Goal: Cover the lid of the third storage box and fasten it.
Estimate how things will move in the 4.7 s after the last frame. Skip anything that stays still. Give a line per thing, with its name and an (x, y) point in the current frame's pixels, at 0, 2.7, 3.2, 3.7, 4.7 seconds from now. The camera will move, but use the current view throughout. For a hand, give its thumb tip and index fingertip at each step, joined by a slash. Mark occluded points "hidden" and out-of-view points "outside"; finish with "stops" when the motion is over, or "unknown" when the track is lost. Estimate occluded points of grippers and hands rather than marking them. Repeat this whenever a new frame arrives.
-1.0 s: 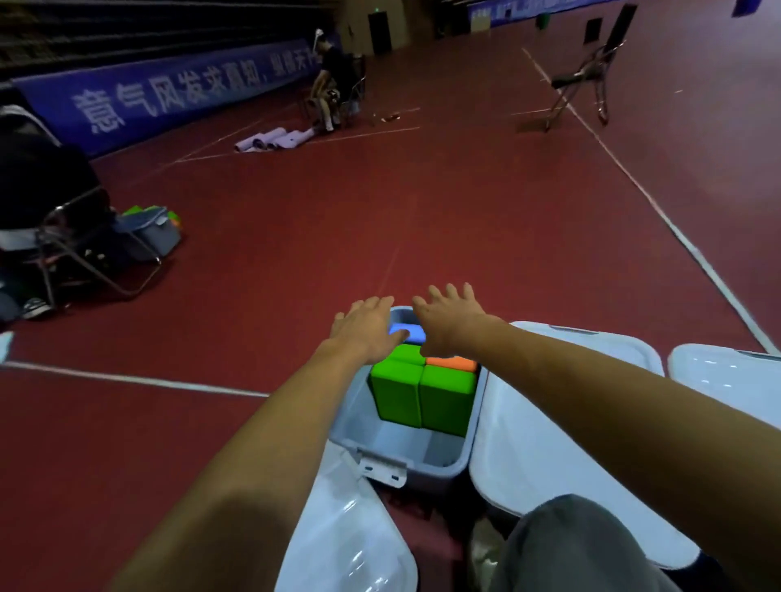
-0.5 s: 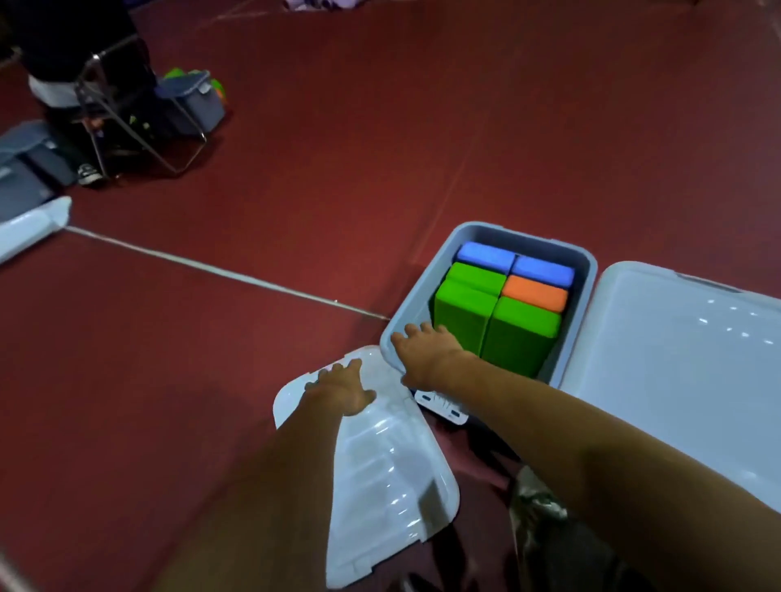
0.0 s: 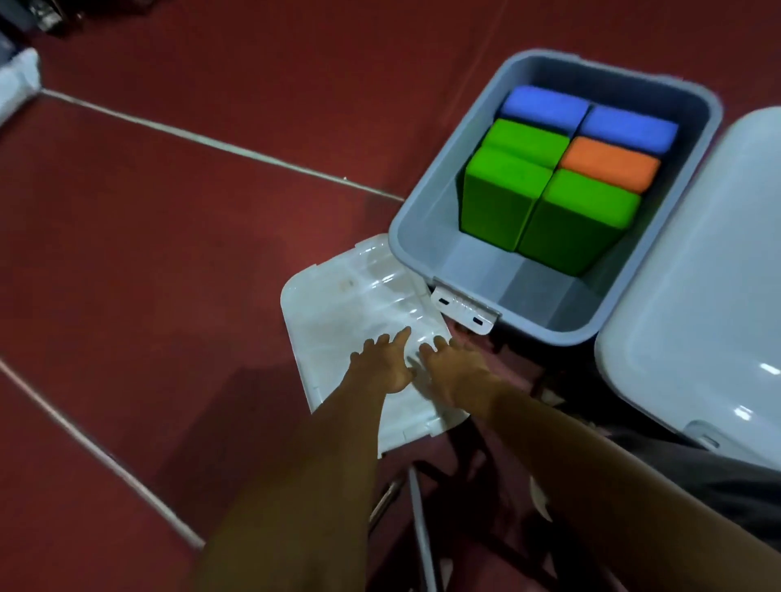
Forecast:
white plastic box lid: (366, 342) (312, 295) (305, 161) (448, 153) (608, 122)
right hand: (421, 374)/(425, 345) (351, 297)/(351, 310) (325, 167)/(351, 201) outside/(476, 27) (729, 281)/(729, 278)

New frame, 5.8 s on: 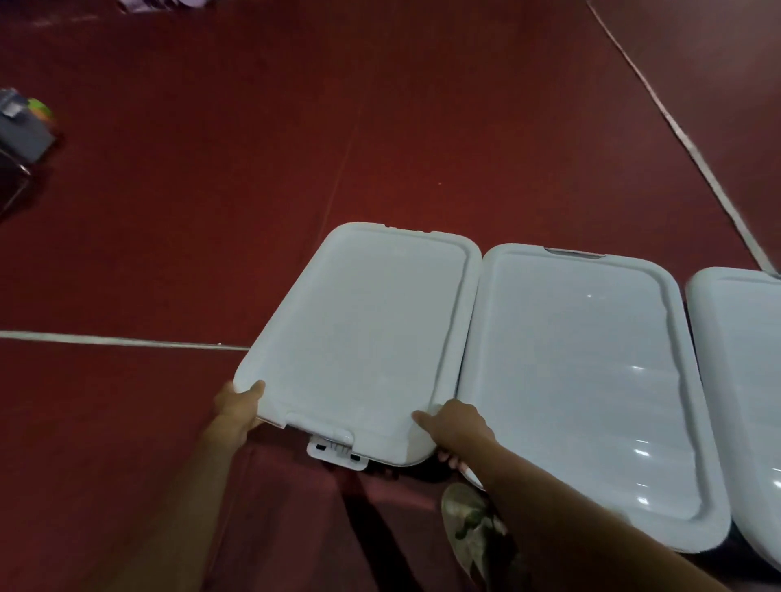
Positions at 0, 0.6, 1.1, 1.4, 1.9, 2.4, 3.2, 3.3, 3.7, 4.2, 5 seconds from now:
white plastic box lid: (369, 336) (375, 337) (376, 338) (376, 339) (370, 335) (366, 334) (367, 330) (367, 330) (366, 328) (361, 331) (351, 362)
gray storage box with colored blocks: (339, 454) (339, 454) (339, 454) (339, 454) (340, 436) (342, 439) hidden hidden hidden hidden hidden
left hand: (262, 387)/(250, 388) (293, 406)/(249, 390) (299, 407)/(265, 392) (300, 406)/(274, 392) (297, 413)/(289, 409) (294, 405)/(320, 441) (340, 420)/(331, 431) (340, 418)/(331, 429) (333, 420)/(332, 418) (347, 393)/(296, 385) (400, 278)/(388, 258)
right hand: (418, 413)/(439, 432) (421, 403)/(444, 425) (430, 406)/(445, 368) (407, 414)/(441, 372) (396, 403)/(437, 355) (386, 409)/(431, 351) (387, 410)/(431, 353) (386, 410)/(431, 352) (387, 411)/(431, 353) (384, 413)/(431, 353) (399, 289)/(403, 260)

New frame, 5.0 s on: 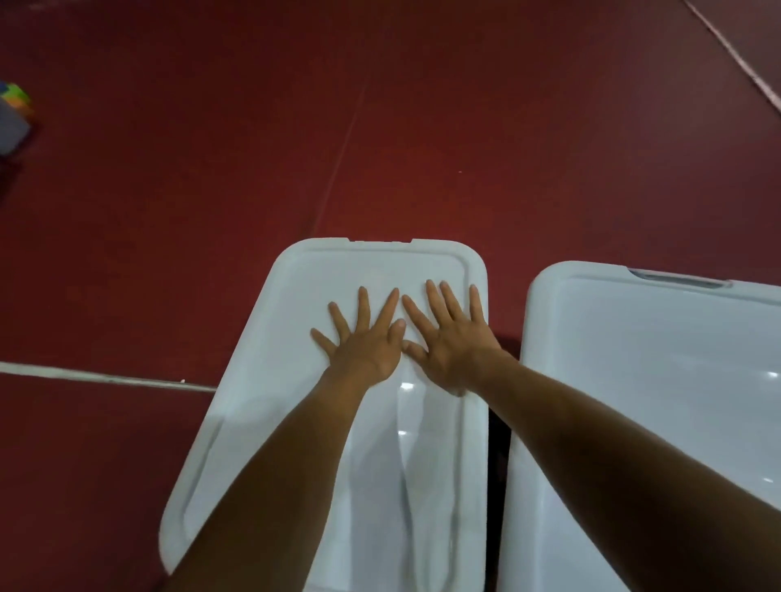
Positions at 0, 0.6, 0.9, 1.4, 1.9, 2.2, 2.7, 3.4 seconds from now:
left hand: (405, 318)/(388, 287) (407, 293)/(387, 260) (407, 293)/(387, 262) (408, 292)/(388, 261) (408, 291)/(374, 265) (407, 291)/(374, 264) (407, 293)/(373, 264) (408, 314)/(381, 285)
right hand: (404, 338)/(409, 292) (407, 261)/(421, 232) (399, 252)/(430, 251) (394, 258)/(431, 258) (371, 252)/(414, 260) (370, 252)/(407, 253) (373, 246)/(387, 237) (401, 290)/(407, 252)

